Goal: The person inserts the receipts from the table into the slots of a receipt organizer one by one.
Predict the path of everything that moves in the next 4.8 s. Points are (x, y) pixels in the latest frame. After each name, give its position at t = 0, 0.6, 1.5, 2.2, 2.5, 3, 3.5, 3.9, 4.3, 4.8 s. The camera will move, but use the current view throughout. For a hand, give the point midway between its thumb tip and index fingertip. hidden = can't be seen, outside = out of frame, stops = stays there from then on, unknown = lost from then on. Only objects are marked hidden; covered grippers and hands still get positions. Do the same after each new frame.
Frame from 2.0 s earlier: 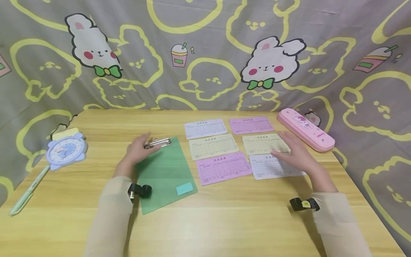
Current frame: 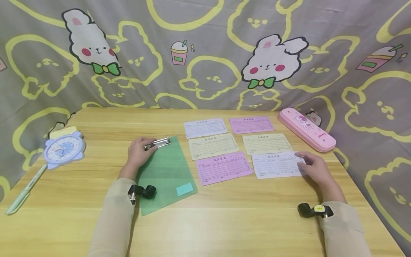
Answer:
white receipt: (279, 165) (283, 153) (209, 149) (179, 156) (171, 156) (164, 158) (164, 157) (163, 156) (160, 157) (158, 153)
right hand: (300, 159) (307, 150) (232, 139) (199, 146) (193, 148) (184, 151) (181, 152) (180, 152) (177, 152) (177, 150)

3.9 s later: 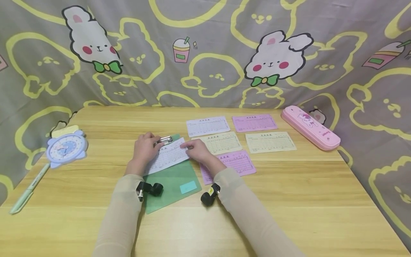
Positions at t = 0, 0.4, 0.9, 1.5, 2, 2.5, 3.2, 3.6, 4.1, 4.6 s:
right hand: (183, 151) (180, 151) (179, 149) (178, 146) (178, 146) (177, 146) (193, 148) (225, 148) (249, 154) (245, 158)

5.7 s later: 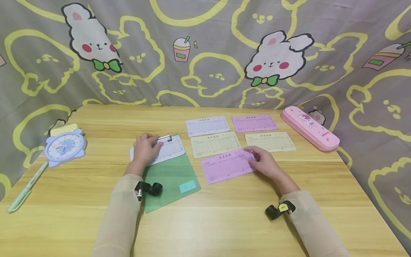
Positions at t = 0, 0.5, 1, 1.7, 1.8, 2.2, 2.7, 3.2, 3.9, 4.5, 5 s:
pink receipt: (229, 166) (229, 164) (213, 159) (182, 158) (177, 160) (169, 159) (165, 158) (162, 155) (161, 152) stops
right hand: (247, 155) (249, 155) (235, 148) (203, 150) (198, 151) (190, 151) (183, 153) (180, 151) (179, 148) stops

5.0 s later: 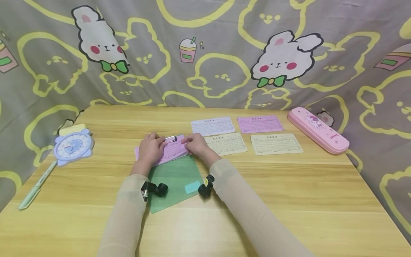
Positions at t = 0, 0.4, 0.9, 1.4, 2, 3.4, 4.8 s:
right hand: (183, 146) (183, 148) (187, 152) (221, 145) (274, 131) (290, 140) (297, 143)

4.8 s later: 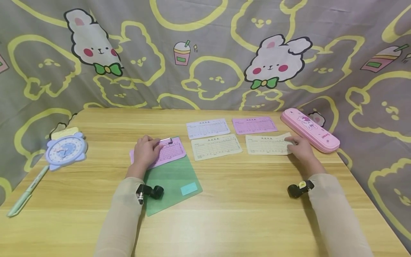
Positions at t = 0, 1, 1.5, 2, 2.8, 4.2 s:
yellow receipt: (270, 144) (235, 133) (201, 149) (183, 158) (169, 158) (162, 157)
right hand: (290, 143) (258, 133) (221, 142) (202, 152) (185, 154) (180, 153)

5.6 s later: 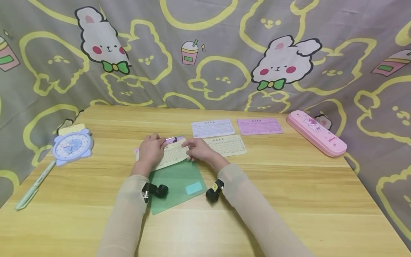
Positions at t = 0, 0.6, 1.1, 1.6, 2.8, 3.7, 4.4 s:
right hand: (183, 152) (182, 150) (182, 148) (182, 148) (221, 142) (239, 141) (241, 141)

